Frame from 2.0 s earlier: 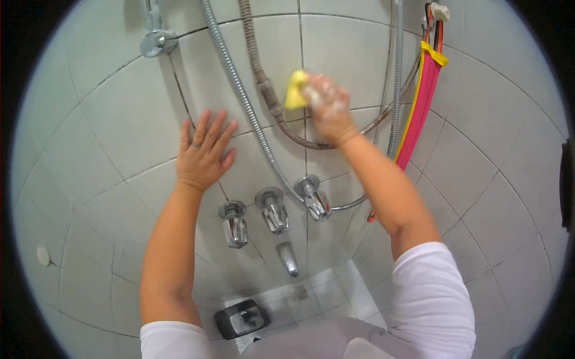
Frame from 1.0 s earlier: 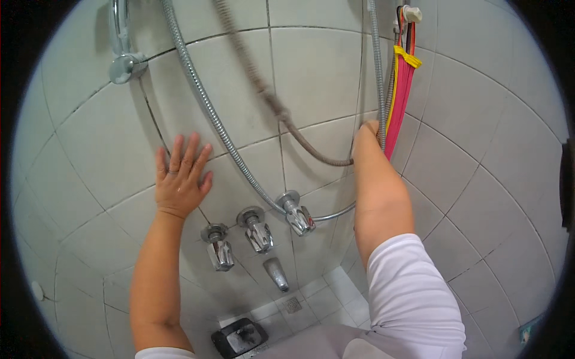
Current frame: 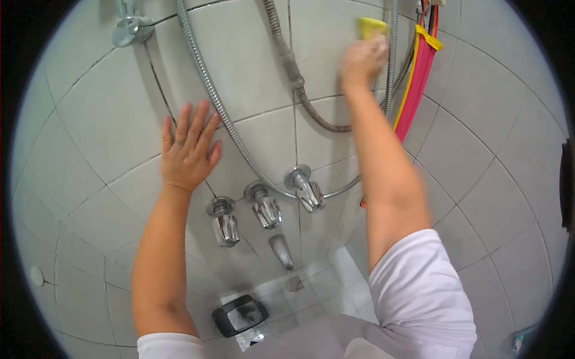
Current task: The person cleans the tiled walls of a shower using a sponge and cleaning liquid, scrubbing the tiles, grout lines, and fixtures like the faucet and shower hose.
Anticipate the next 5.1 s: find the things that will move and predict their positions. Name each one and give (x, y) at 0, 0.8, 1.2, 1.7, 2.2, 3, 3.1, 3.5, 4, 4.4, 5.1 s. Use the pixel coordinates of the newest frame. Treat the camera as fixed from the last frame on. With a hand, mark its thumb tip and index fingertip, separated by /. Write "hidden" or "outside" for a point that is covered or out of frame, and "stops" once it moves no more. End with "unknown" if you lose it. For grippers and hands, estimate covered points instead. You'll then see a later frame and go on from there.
yellow and green sponge: (372, 29) (350, 90) (350, 112) (349, 140) (309, 151) (273, 125) (310, 56) (326, 46) (199, 118) (241, 132) (358, 179)
shiny chrome shower hose: (314, 197) (314, 197) (314, 197) (314, 197) (314, 197) (324, 231) (324, 228) (328, 231) (300, 259) (321, 246) (337, 213)
tarnished metal hose with coupling: (323, 124) (323, 124) (323, 124) (323, 124) (323, 124) (317, 128) (346, 129) (351, 136) (307, 152) stops
left hand: (214, 139)/(216, 111) (203, 140)/(204, 110) (196, 143)/(194, 116) (200, 141)/(197, 114) (196, 141)/(192, 115) (246, 186)/(241, 133) (250, 187)/(244, 137) (261, 186)/(251, 142) (251, 199)/(257, 179) (240, 198)/(245, 192) (231, 197)/(238, 189)
right hand: (359, 45)/(369, 34) (358, 96)/(359, 89) (370, 120)/(367, 120) (351, 143)/(353, 141) (324, 146)/(320, 139) (288, 126)/(278, 107) (294, 82)/(288, 62) (303, 72)/(302, 53) (216, 122)/(200, 116) (251, 135)/(229, 132) (361, 177)/(357, 169)

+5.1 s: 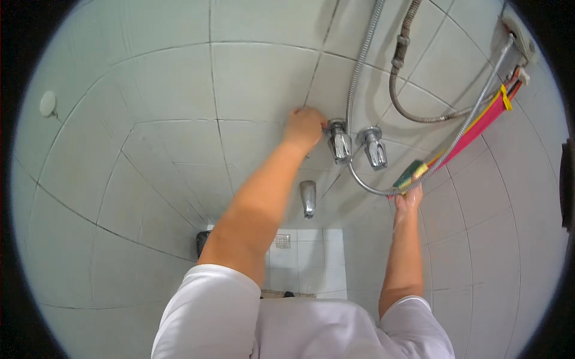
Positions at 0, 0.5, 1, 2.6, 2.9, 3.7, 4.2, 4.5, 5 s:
yellow and green sponge: (411, 174) (361, 71) (301, 106) (352, 157) (341, 173) (369, 141) (372, 181) (409, 156) outside
shiny chrome shower hose: (379, 192) (398, 174) (398, 174) (398, 174) (398, 174) (398, 174) (398, 174) (371, 84) (386, 191)
left hand: (316, 125)/(324, 123) (318, 126)/(325, 128) (305, 129)/(308, 130) (341, 137)/(329, 135) (346, 140)/(329, 130) (349, 147)/(353, 141) (355, 138)/(356, 127) (370, 87)/(358, 76) (394, 115)/(381, 96)
right hand: (415, 173)/(414, 166) (373, 98)/(363, 63) (317, 115)/(302, 100) (354, 147)/(347, 143) (341, 148)/(330, 144) (374, 155)/(374, 144) (383, 169)/(379, 167) (405, 152)/(409, 140) outside

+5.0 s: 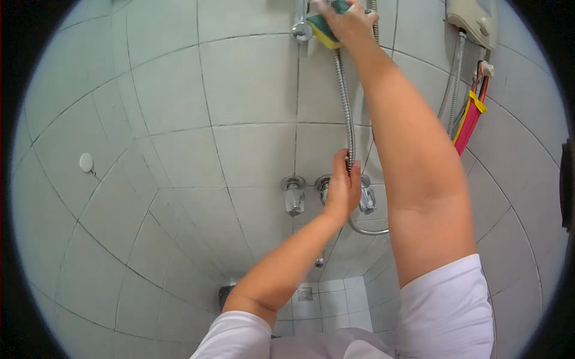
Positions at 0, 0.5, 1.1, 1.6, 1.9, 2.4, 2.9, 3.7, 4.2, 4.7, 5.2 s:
yellow and green sponge: (326, 25) (334, 89) (369, 224) (398, 227) (440, 151) (458, 91) (432, 138) (426, 121) (386, 234) (405, 225) (393, 84)
shiny chrome shower hose: (356, 226) (364, 224) (366, 219) (378, 240) (371, 237) (371, 238) (434, 175) (416, 212) (354, 234) (383, 211) (383, 211)
tarnished metal hose with coupling: (376, 31) (376, 31) (376, 31) (376, 31) (376, 31) (376, 31) (376, 31) (376, 31) (376, 31) (376, 31) (390, 163)
left hand: (357, 159)/(344, 146) (367, 168)/(354, 154) (360, 227)/(360, 201) (361, 222)/(363, 229) (349, 222)/(349, 228) (339, 224)/(328, 215) (435, 145)/(429, 141) (420, 175)/(415, 176) (373, 240)/(375, 229) (355, 107)/(344, 100) (379, 110)/(374, 110)
right hand: (325, 0)/outside (326, 79)/(349, 59) (361, 227)/(376, 204) (407, 222)/(395, 216) (447, 143)/(437, 142) (465, 83)/(450, 79) (438, 138)/(429, 132) (422, 103)/(427, 103) (386, 223)/(397, 216) (408, 215)/(421, 210) (391, 68)/(402, 62)

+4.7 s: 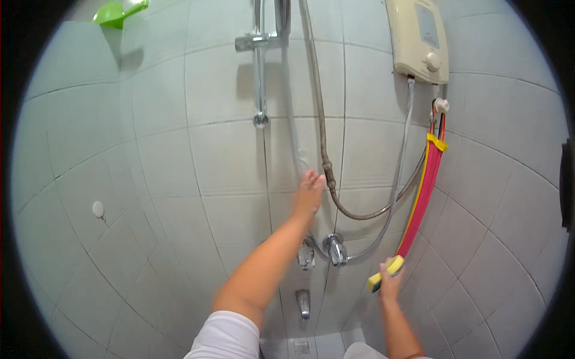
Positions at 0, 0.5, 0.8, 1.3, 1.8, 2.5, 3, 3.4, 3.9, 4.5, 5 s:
yellow and green sponge: (385, 273) (349, 150) (306, 72) (307, 105) (332, 183) (360, 230) (404, 224) (345, 287) (359, 337) (378, 335) (383, 232)
shiny chrome shower hose: (350, 258) (350, 258) (350, 258) (350, 258) (350, 258) (350, 258) (350, 258) (342, 281) (350, 313) (261, 248) (270, 241)
tarnished metal hose with coupling: (349, 214) (349, 221) (345, 218) (340, 219) (350, 222) (349, 221) (332, 207) (322, 203) stops
left hand: (320, 175)/(312, 169) (340, 175)/(336, 175) (342, 175)/(334, 173) (332, 180)/(322, 170) (345, 204)/(335, 188) (350, 213)/(350, 212) (321, 204)/(317, 204) (335, 259)/(345, 253) (332, 321)/(348, 311) (282, 240)/(288, 235) (355, 261)/(356, 256)
right hand: (385, 263)/(400, 256) (344, 137)/(358, 126) (291, 63)/(314, 54) (295, 97)/(310, 81) (323, 188)/(339, 156) (369, 227)/(360, 216) (395, 220)/(412, 208) (343, 283)/(339, 273) (359, 338)/(361, 329) (376, 331)/(384, 321) (377, 236)/(392, 231)

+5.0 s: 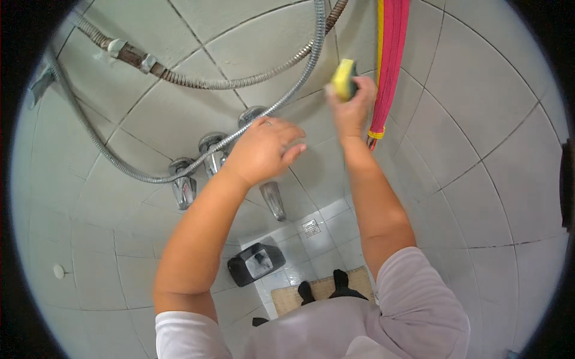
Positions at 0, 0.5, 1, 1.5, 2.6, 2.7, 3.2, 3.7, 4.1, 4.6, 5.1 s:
yellow and green sponge: (343, 81) (365, 89) (358, 114) (337, 109) (371, 109) (363, 57) (304, 100) (361, 78) (334, 192) hidden hidden
left hand: (300, 147)/(299, 137) (297, 131)/(288, 143) (295, 132)/(284, 145) (301, 120)/(284, 134) (292, 123)/(281, 140) (281, 120)/(271, 138) (286, 126)/(281, 138) (296, 121)/(292, 135) (300, 125)/(291, 129) (299, 143)/(289, 129) (301, 147)/(292, 126)
right hand: (335, 88)/(358, 77) (343, 99)/(345, 93) (358, 113)/(363, 104) (353, 92)/(363, 85) (359, 105)/(370, 98) (346, 81)/(352, 74) (303, 116)/(310, 95) (334, 95)/(353, 81) (326, 195)/(326, 180) (382, 235)/(381, 229) (364, 238)/(364, 232)

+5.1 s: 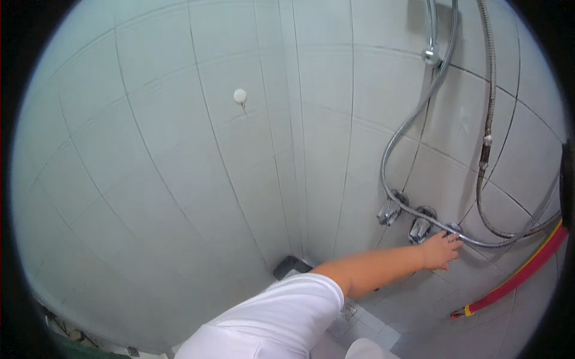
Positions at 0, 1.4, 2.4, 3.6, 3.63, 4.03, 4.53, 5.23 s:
yellow and green sponge: hidden outside (376, 287) (288, 209) (289, 210) (313, 232) (359, 296) (378, 318)
pink back scrubber strap with yellow trim: (521, 274) (536, 249) (373, 236) (267, 181) stops
right hand: (370, 352)/(373, 350) outside (381, 302)/(379, 266) (287, 210)/(288, 194) (287, 211)/(288, 195) (313, 235)/(315, 215) (358, 297)/(369, 281) (373, 326)/(388, 317)

